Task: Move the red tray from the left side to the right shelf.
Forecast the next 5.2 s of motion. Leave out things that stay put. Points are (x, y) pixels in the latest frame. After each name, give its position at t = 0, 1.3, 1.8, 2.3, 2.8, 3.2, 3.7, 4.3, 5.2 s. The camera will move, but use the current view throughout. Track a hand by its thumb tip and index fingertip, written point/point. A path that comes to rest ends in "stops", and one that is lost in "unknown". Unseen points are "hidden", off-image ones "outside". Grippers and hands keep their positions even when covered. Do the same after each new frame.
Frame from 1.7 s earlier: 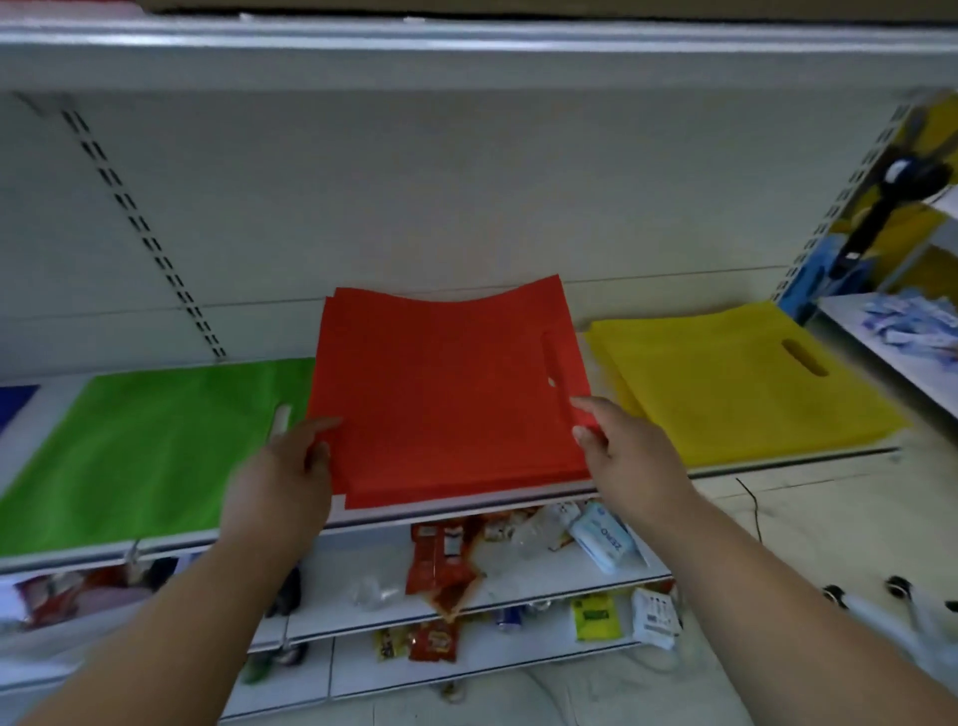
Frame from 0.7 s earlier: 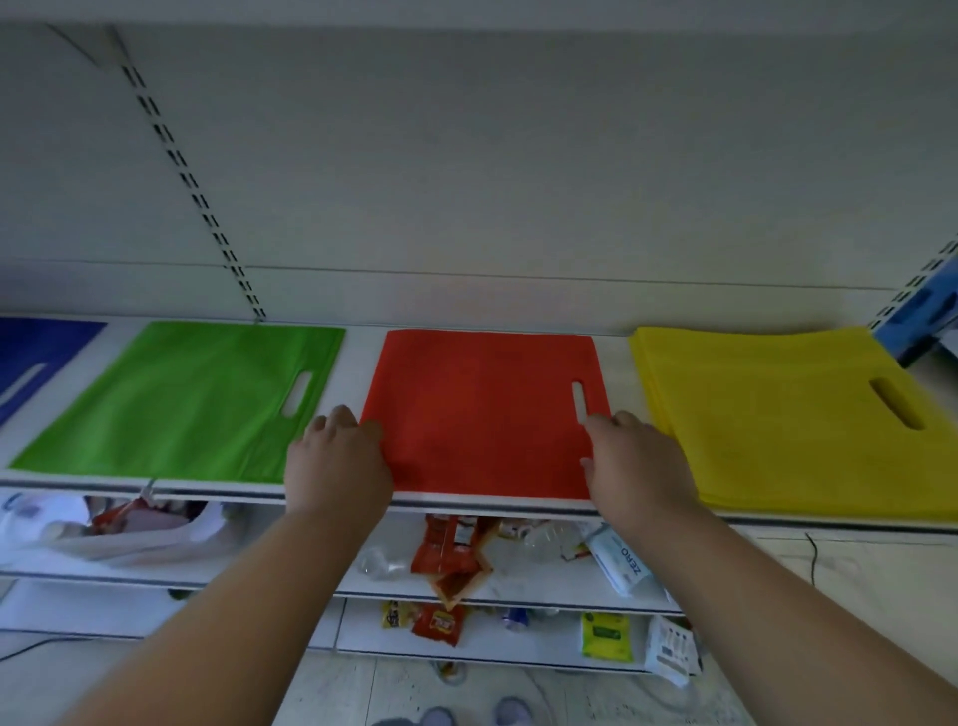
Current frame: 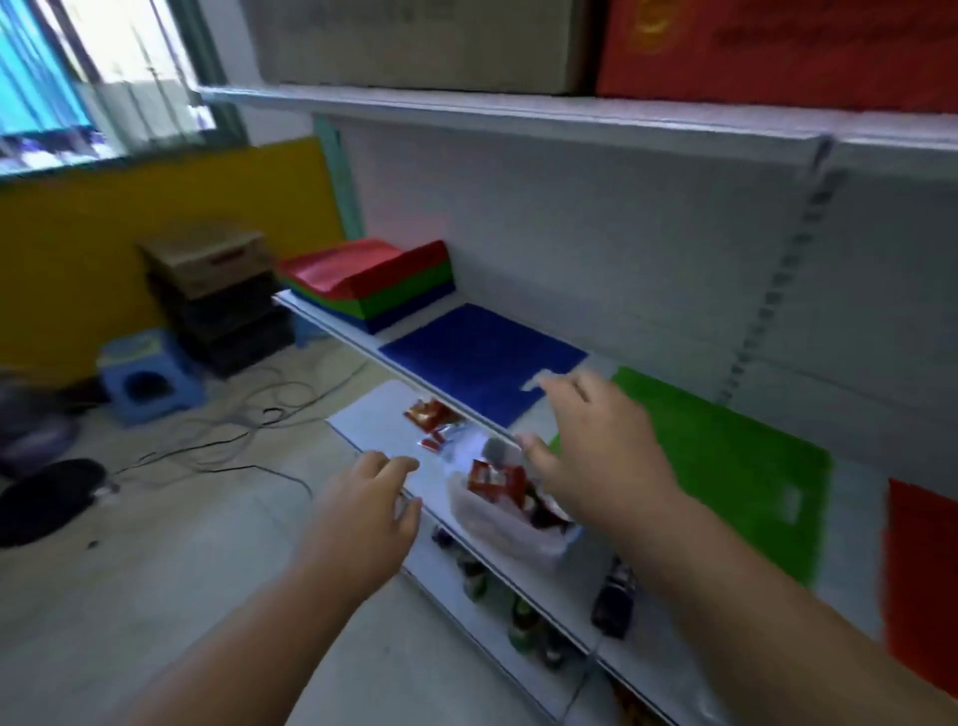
red fabric bags with cut-out handle: (359, 263) (359, 263) (359, 263) (334, 268) (319, 267) (342, 247) (511, 412) outside outside
left hand: (418, 496)/(417, 460) (263, 272)/(272, 262) (276, 269)/(289, 256) (274, 255)/(269, 254) (256, 263)/(266, 259) (276, 259)/(285, 250) (426, 379)/(444, 372) (771, 474)/(809, 463) (925, 595)/(931, 573)
right hand: (518, 434)/(541, 379) (318, 246)/(338, 245) (325, 267)/(348, 265) (315, 269)/(334, 269) (315, 279)/(328, 266) (319, 289)/(342, 271) (480, 604)/(541, 579) outside outside

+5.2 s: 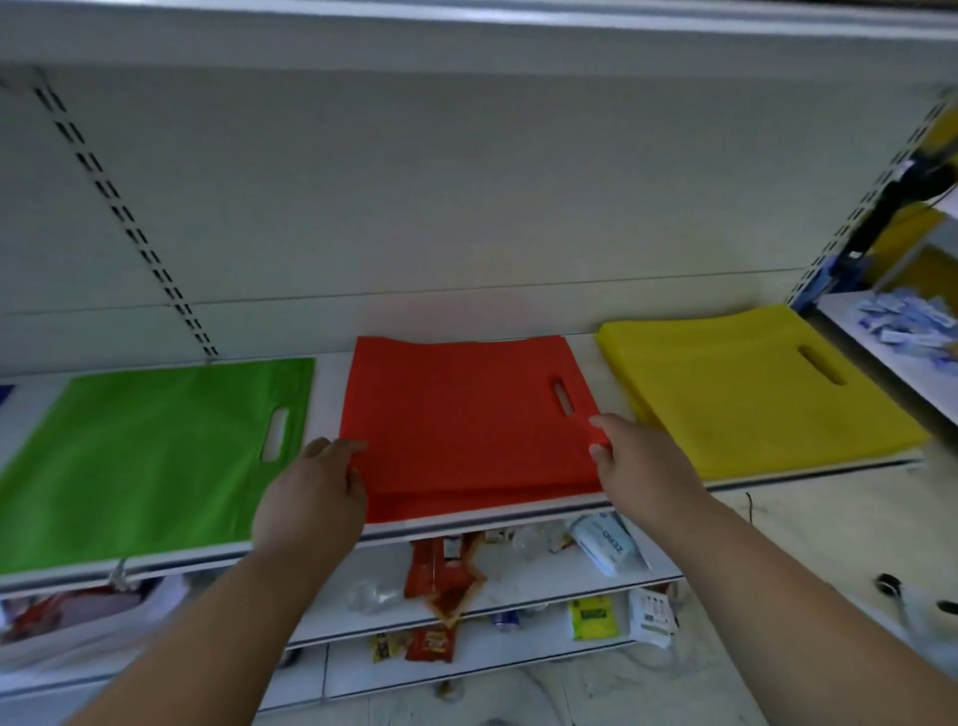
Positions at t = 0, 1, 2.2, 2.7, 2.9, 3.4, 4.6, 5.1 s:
red fabric bags with cut-out handle: (469, 422) (504, 417) stops
left hand: (350, 462)/(362, 435) (129, 581)/(127, 537) outside outside outside outside outside outside
right hand: (593, 441)/(594, 411) (256, 494)/(289, 446) outside outside outside outside outside outside

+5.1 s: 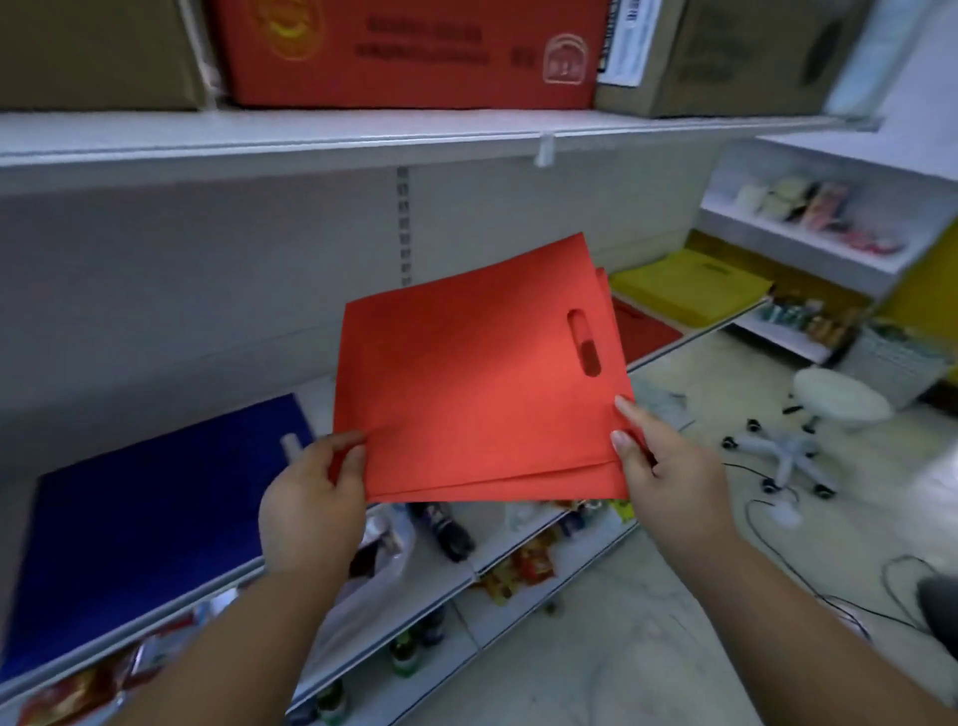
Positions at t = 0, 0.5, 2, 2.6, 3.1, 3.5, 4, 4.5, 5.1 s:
red fabric bags with cut-out handle: (479, 382) (615, 313) (584, 338) (540, 327) stops
left hand: (351, 445)/(358, 431) (543, 322)/(540, 316) (596, 344)/(573, 352) (453, 569)/(414, 557) outside outside outside outside outside
right hand: (616, 436)/(616, 398) (723, 338)/(723, 317) (657, 317)/(647, 300) (483, 432)/(449, 389) outside outside outside outside outside

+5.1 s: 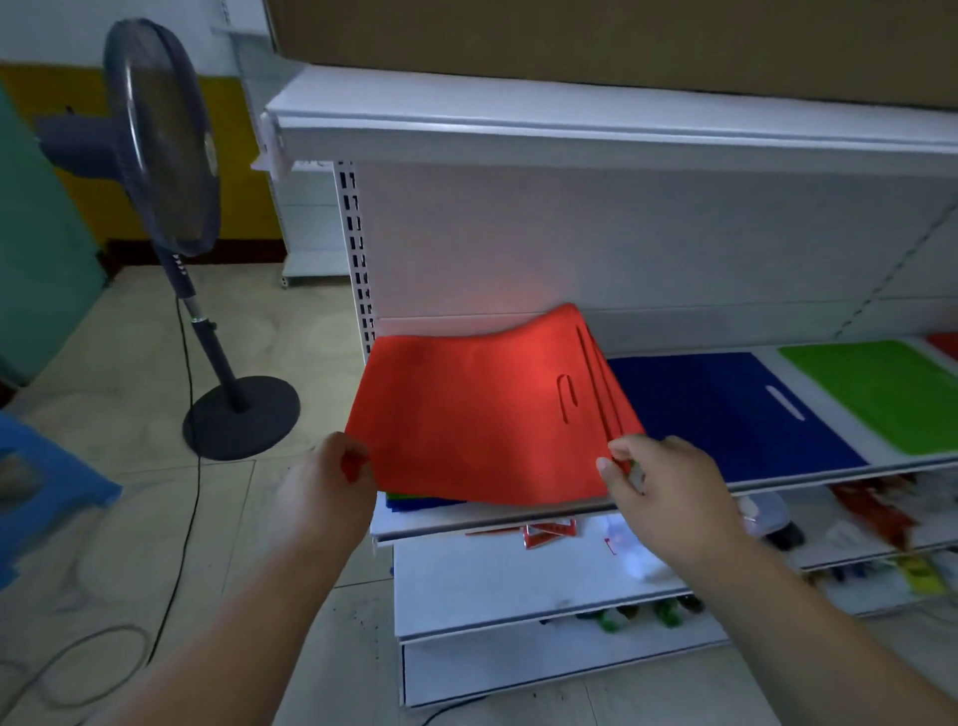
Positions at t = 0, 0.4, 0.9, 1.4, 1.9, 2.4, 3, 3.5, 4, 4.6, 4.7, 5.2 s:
red fabric bags with cut-out handle: (476, 416) (473, 434) (721, 395) outside outside outside outside outside stops
left hand: (354, 463)/(368, 453) (358, 498)/(371, 480) (608, 468)/(619, 438) outside outside outside outside outside outside outside/(913, 679) (890, 692)/(842, 673) (519, 557)/(486, 530)
right hand: (602, 460)/(612, 452) (580, 476)/(573, 431) (928, 501)/(928, 444) outside outside outside outside outside outside outside/(935, 443) (912, 498)/(851, 437) (643, 416)/(626, 374)

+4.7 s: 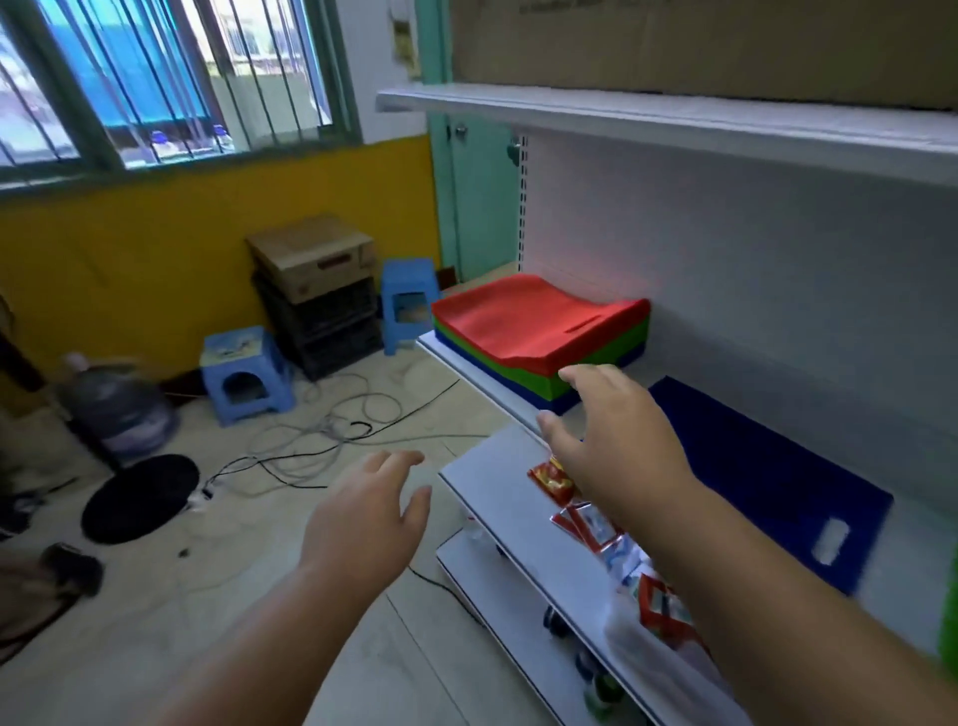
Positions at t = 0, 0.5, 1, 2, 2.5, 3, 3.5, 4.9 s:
red fabric bags with cut-out handle: (536, 319) (536, 319) (536, 319) (504, 330) (567, 332) outside hidden outside
left hand: (426, 481)/(422, 452) (413, 340)/(418, 326) (429, 311)/(442, 300) (409, 312)/(418, 308) (443, 332)/(461, 324) (797, 570)/(865, 572) outside outside
right hand: (540, 407)/(561, 362) (514, 316)/(542, 299) (512, 335)/(541, 334) (489, 346)/(507, 328) (570, 385)/(596, 355) unknown

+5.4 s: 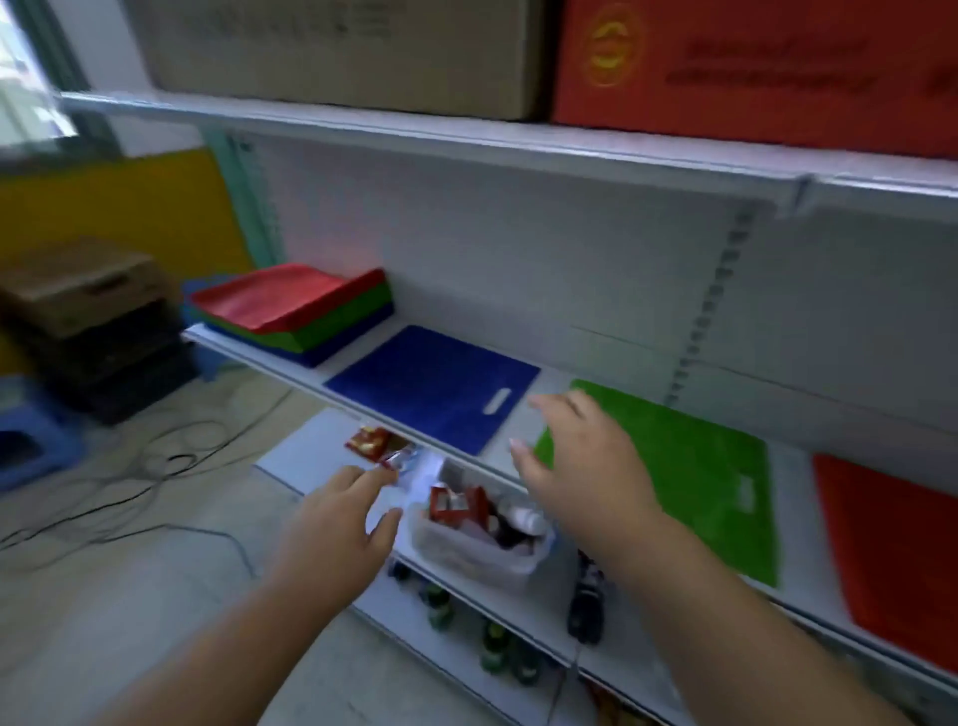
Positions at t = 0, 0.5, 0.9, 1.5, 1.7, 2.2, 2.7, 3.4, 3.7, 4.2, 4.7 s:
red fabric bags with cut-out handle: (284, 293) (284, 293) (284, 293) (284, 293) (309, 312) (292, 326) (356, 301) (773, 547) outside (941, 566) (932, 592)
left hand: (401, 503)/(399, 472) (185, 431)/(183, 410) (179, 345)/(180, 332) (185, 301)/(197, 284) (187, 292)/(198, 289) (170, 305)/(180, 291) (210, 296)/(224, 277) (579, 456)/(606, 428) (745, 460)/(778, 444) (860, 553)/(872, 534) (906, 610)/(894, 589)
right hand: (512, 439)/(530, 394) (271, 331)/(288, 299) (258, 279)/(279, 258) (257, 302)/(289, 293) (253, 305)/(283, 300) (248, 324)/(259, 298) (279, 326)/(306, 301) outside outside outside outside

